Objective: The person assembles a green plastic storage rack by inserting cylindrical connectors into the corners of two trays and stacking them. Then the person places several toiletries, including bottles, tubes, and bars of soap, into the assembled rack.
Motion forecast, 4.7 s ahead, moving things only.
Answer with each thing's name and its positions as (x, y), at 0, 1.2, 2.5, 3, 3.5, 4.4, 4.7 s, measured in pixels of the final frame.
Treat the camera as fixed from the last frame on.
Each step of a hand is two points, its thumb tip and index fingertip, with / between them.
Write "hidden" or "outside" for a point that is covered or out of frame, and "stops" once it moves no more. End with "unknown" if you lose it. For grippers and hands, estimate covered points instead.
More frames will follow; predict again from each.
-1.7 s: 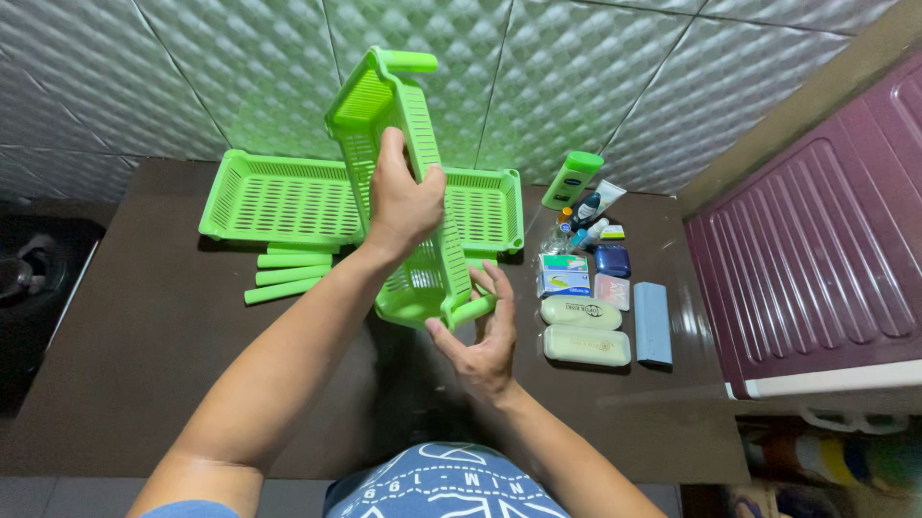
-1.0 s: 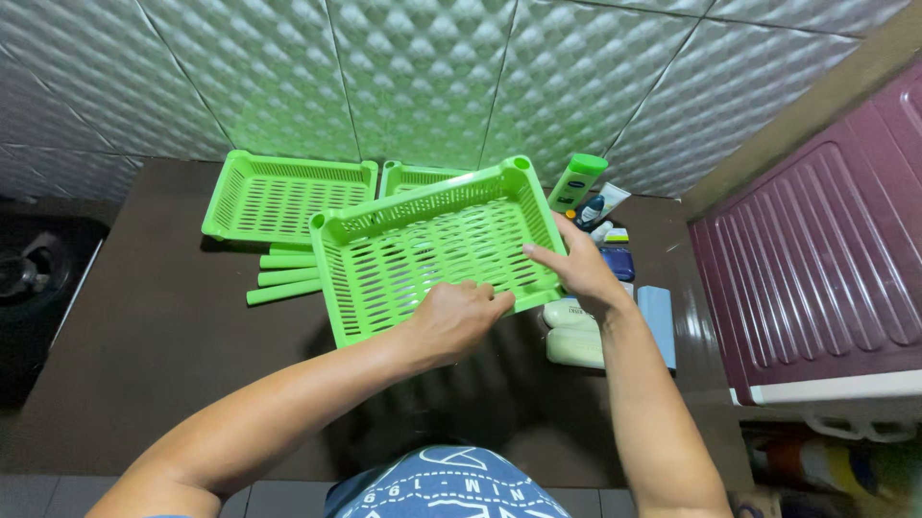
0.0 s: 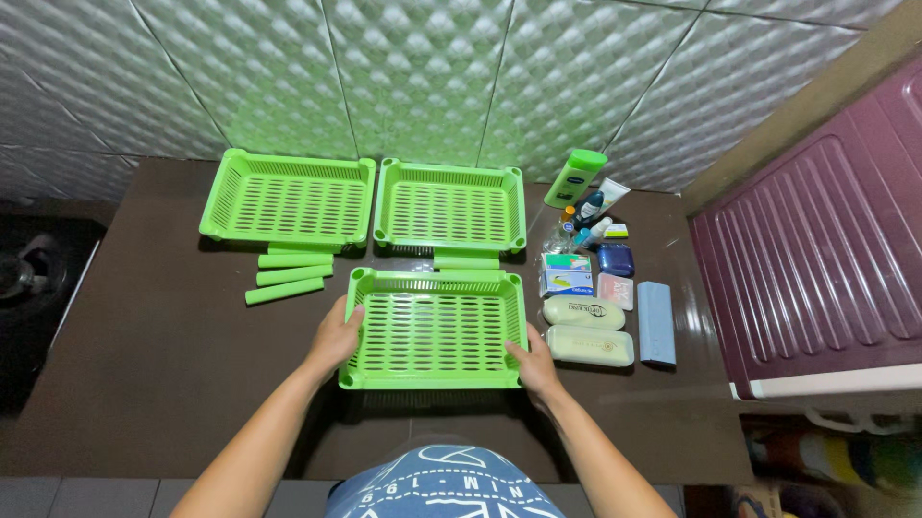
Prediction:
green cylindrical connector: hidden hidden hidden (498, 282) (516, 284) (525, 283) (529, 284)
right hand: (506, 342)/(507, 320) (503, 346)/(510, 328) (509, 280)/(516, 286) (528, 276)/(526, 277) (533, 305)/(535, 291) (508, 294)/(520, 291) (510, 294)/(523, 291)

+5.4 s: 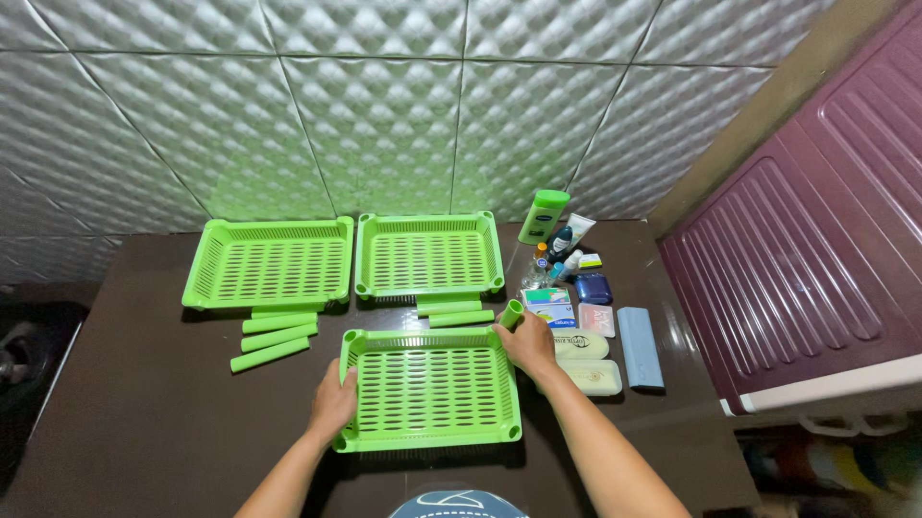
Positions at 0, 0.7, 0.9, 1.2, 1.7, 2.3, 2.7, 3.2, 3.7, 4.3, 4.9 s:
green cylindrical connector: (461, 318) (461, 318) (461, 318) (461, 323) (493, 269) (373, 309) (345, 313) (342, 313) (343, 315) (324, 321) (324, 321)
right hand: (495, 326)/(503, 319) (507, 290)/(494, 278) (479, 315)/(471, 301) (487, 329)/(481, 313) (503, 299)/(501, 286) (360, 336)/(361, 320) (348, 338)/(351, 321) (348, 337)/(348, 324) (347, 342)/(350, 330) (442, 307)/(439, 303) (446, 316)/(444, 312)

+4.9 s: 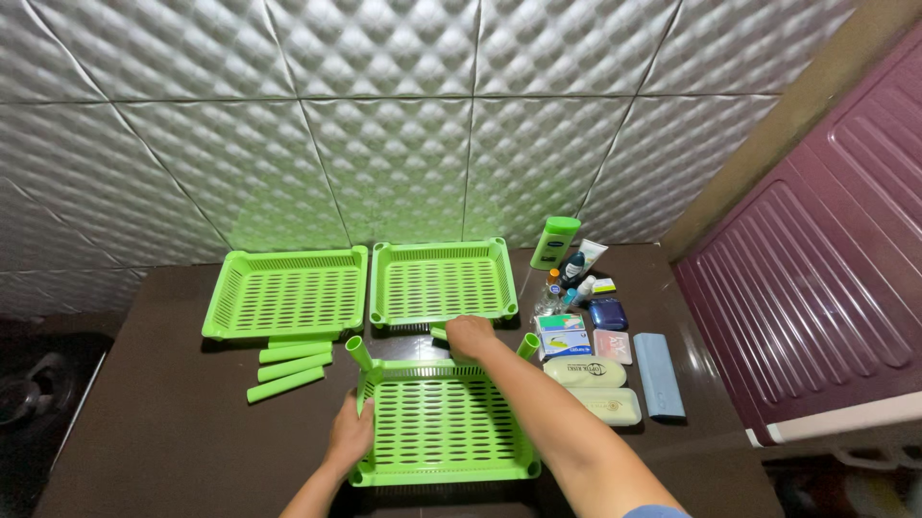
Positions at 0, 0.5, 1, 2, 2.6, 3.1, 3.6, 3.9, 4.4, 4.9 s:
green slotted plastic tray: (442, 422) (440, 408) (440, 403) (435, 414) (424, 420) (424, 420) (422, 421) (424, 418) (439, 398) (447, 391)
green cylindrical connector: (449, 335) (522, 340) (530, 431) (511, 489) stops
green cylindrical connector: (462, 326) (462, 326) (462, 326) (462, 326) (460, 333) (459, 334) (479, 351) (516, 329) (555, 295) (404, 392)
left hand: (370, 399)/(362, 385) (365, 391)/(360, 386) (364, 387)/(361, 390) (359, 396)/(356, 390) (351, 399)/(348, 394) (348, 401)/(346, 392) (348, 400)/(344, 394) (348, 399)/(344, 397) (366, 381)/(360, 377) (359, 381)/(368, 378)
right hand: (461, 343)/(459, 340) (523, 336)/(521, 316) (554, 435)/(528, 416) (570, 352)/(555, 339) (496, 353)/(481, 323) (500, 359)/(480, 322) (511, 352)/(509, 349) (540, 355)/(542, 350) (544, 338)/(535, 327) (393, 431)/(391, 418)

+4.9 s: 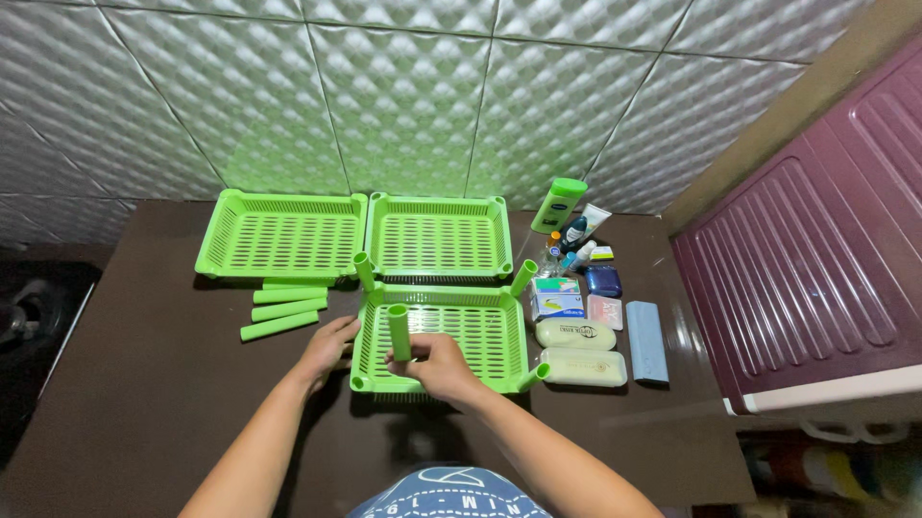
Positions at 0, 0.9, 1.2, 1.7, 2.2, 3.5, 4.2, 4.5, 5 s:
green slotted plastic tray: (441, 338) (443, 338) (442, 338) (444, 338) (443, 335) (441, 332) (438, 328) (435, 329) (441, 386)
green slotted plastic tray: (439, 236) (439, 236) (439, 236) (439, 236) (439, 236) (439, 235) (436, 226) (449, 211) (476, 174)
green cylindrical connector: (401, 334) (349, 367) (352, 373) (353, 373) (353, 369) (351, 381) stops
left hand: (355, 322)/(364, 320) (356, 329)/(365, 332) (356, 329)/(365, 331) (357, 331)/(365, 335) (356, 329)/(365, 341) (364, 333)/(364, 332) (362, 333)/(365, 335) (362, 333)/(364, 334) (335, 311)/(327, 303)
right hand: (389, 368)/(387, 356) (351, 386)/(363, 375) (351, 391)/(363, 376) (345, 384)/(352, 373) (345, 380)/(354, 372) (501, 241)/(496, 230) (500, 234)/(499, 225) (519, 221)/(510, 210) (565, 202)/(555, 183)

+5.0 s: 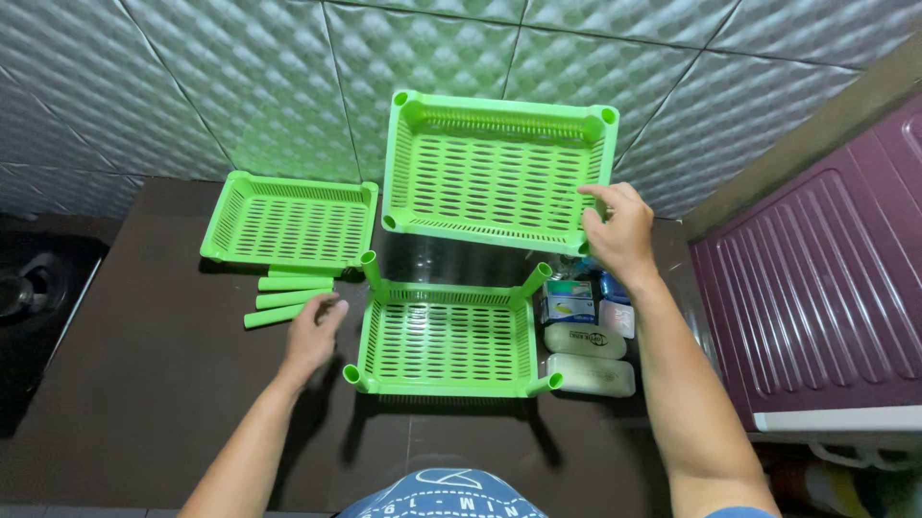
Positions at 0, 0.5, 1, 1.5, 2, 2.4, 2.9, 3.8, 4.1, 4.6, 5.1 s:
green slotted plastic tray: (498, 173) (472, 274) (466, 309) (463, 321) (463, 317) (463, 314) (464, 315) (460, 317) (458, 314) (457, 313) (454, 300)
left hand: (344, 305)/(337, 296) (368, 280)/(369, 264) (366, 308)/(367, 295) (364, 324)/(362, 308) (363, 321)/(357, 305) (362, 318)/(356, 305) (361, 320)/(349, 305) (358, 320)/(345, 304) (356, 317)/(348, 304) (351, 360)/(340, 318) (354, 363)/(342, 341)
right hand: (591, 208)/(582, 187) (584, 304)/(572, 280) (574, 342)/(562, 317) (567, 346)/(556, 322) (563, 339)/(567, 306) (590, 366)/(582, 340) (561, 392)/(565, 360) (567, 394)/(563, 365) (562, 388)/(561, 361) (561, 387)/(562, 362) (557, 383)/(557, 355)

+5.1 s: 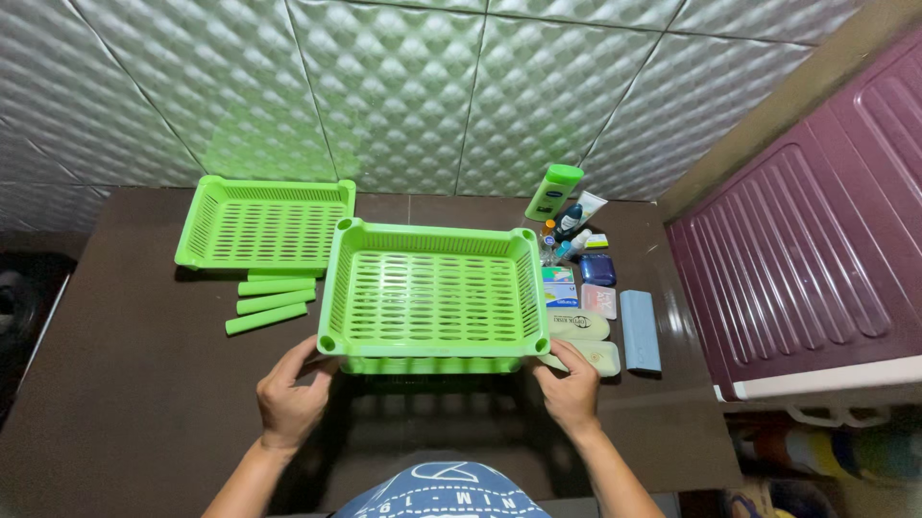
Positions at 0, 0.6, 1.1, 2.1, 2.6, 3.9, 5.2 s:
left hand: (338, 356)/(324, 335) (334, 356)/(320, 324) (336, 349)/(324, 317) (350, 279)/(362, 242) (347, 287)/(362, 242) (354, 240)/(361, 223) (355, 257)/(350, 229)
right hand: (541, 364)/(539, 337) (558, 286)/(560, 268) (530, 288)/(534, 277) (533, 293)/(530, 256) (532, 300)/(523, 259) (525, 274)/(571, 233) (375, 230)/(357, 207)

